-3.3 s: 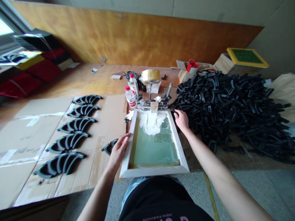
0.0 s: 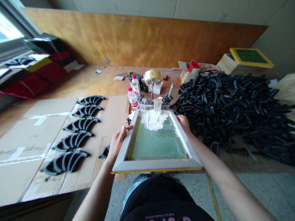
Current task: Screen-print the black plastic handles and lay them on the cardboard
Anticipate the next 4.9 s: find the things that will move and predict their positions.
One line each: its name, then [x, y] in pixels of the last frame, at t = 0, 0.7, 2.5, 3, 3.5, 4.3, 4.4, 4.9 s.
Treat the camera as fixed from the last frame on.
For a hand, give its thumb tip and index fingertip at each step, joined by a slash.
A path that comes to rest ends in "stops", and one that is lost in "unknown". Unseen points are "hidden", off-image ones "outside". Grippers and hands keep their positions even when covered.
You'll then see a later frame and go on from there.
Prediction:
hinged screen-printing frame with green mesh: [155, 138] [155, 139] [153, 112] [153, 112] [156, 140] stops
small wooden squeegee: [158, 104] [153, 131] [159, 102] [159, 102] [159, 102] [150, 129] [153, 132] [153, 127]
curved black plastic handle: hidden hidden [191, 130] [155, 128] hidden hidden hidden hidden
left hand: [127, 128]/[133, 128] [135, 140]/[134, 136] unknown
right hand: [174, 118]/[172, 115] [156, 132]/[156, 134] [188, 134]/[190, 134] [156, 131]/[156, 130] [175, 118]/[174, 114] [154, 130]/[152, 131] [156, 134]/[154, 135] [154, 129]/[152, 128]

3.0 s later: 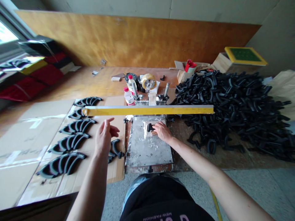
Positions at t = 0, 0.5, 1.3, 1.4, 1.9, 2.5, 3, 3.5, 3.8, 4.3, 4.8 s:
hinged screen-printing frame with green mesh: [150, 110] [152, 139] [151, 139] [152, 139] [152, 139] [154, 112] [141, 112] stops
small wooden squeegee: [152, 98] [152, 98] [145, 128] [148, 131] [149, 127] [153, 99] stops
curved black plastic handle: [115, 145] [115, 145] [115, 145] [115, 145] [115, 145] [115, 145] [115, 145] [111, 145] [110, 145] [108, 137] [118, 101]
curved black plastic handle: [108, 150] [108, 150] [108, 150] [108, 150] [108, 150] [108, 150] [108, 150] [103, 151] [102, 149] [100, 141] [112, 100]
curved black plastic handle: [101, 155] [101, 155] [101, 155] [101, 155] [101, 155] [101, 155] [101, 155] [99, 157] [97, 154] [94, 145] [108, 101]
curved black plastic handle: hidden [95, 162] [95, 162] [95, 162] [95, 162] [95, 162] [95, 162] [91, 164] [90, 162] [85, 152] [102, 102]
curved black plastic handle: [152, 128] hidden hidden hidden hidden [153, 128] [106, 159] [74, 176] [68, 174] [60, 159] [94, 104]
left hand: [109, 120]/[115, 120] [122, 135]/[128, 133] [131, 142]/[131, 138] [131, 142]/[132, 138] [132, 141]/[131, 138] [114, 108]/[122, 106] [110, 156]/[119, 160] [98, 167]/[104, 173] [97, 168]/[102, 174] [96, 162]/[101, 166] [102, 145]/[105, 145]
right hand: [153, 130]/[153, 130] [171, 117]/[171, 113] [150, 130]/[149, 131] [152, 133]/[151, 134] [151, 129]/[149, 127] [161, 126]/[161, 121] [119, 156]/[120, 153] [111, 156]/[112, 151] [101, 172]/[100, 162] [98, 161]/[101, 154] [105, 109]/[110, 106]

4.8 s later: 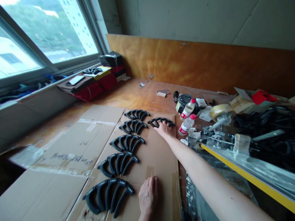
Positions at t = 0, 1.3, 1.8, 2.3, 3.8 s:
hinged screen-printing frame with green mesh: [249, 172] [249, 172] [249, 172] [249, 172] outside
curved black plastic handle: [171, 123] hidden hidden hidden [206, 136]
curved black plastic handle: [166, 122] hidden hidden hidden [201, 136]
curved black plastic handle: [161, 121] hidden hidden hidden [198, 137]
curved black plastic handle: [156, 122] hidden hidden hidden [195, 138]
curved black plastic handle: [152, 123] hidden hidden hidden [192, 139]
right hand: [155, 128]/[159, 125] outside outside outside [278, 174]/[270, 166]

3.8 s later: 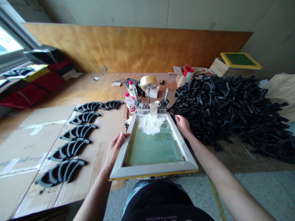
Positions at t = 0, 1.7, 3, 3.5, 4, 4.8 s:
hinged screen-printing frame with green mesh: [153, 143] [154, 126] [149, 115] [152, 115] [154, 144] [153, 143]
small wooden squeegee: [153, 109] [153, 109] [153, 109] [153, 109] [153, 109] [151, 128]
left hand: [125, 134]/[130, 134] [118, 120]/[125, 117] [122, 130]/[122, 134] [117, 115]/[123, 118] [125, 136]/[129, 135] [133, 142]/[132, 139]
right hand: [175, 116]/[173, 113] [174, 109]/[174, 107] [160, 132]/[156, 130] [155, 136]/[151, 133] [170, 118]/[171, 115] [153, 133]/[153, 134]

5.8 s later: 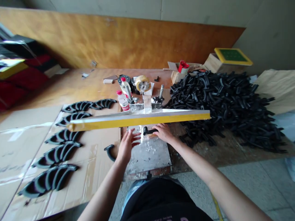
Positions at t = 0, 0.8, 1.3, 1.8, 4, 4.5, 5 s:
hinged screen-printing frame with green mesh: [144, 118] [144, 118] [143, 116] [148, 145] [143, 116] [143, 116] [148, 142]
curved black plastic handle: [150, 131] hidden hidden [103, 157] stops
curved black plastic handle: hidden [187, 128] [147, 132] hidden hidden hidden hidden
curved black plastic handle: hidden hidden hidden hidden [186, 140] [148, 131] hidden
right hand: [153, 133]/[153, 129] [184, 130]/[184, 129] [147, 136]/[145, 132] unknown

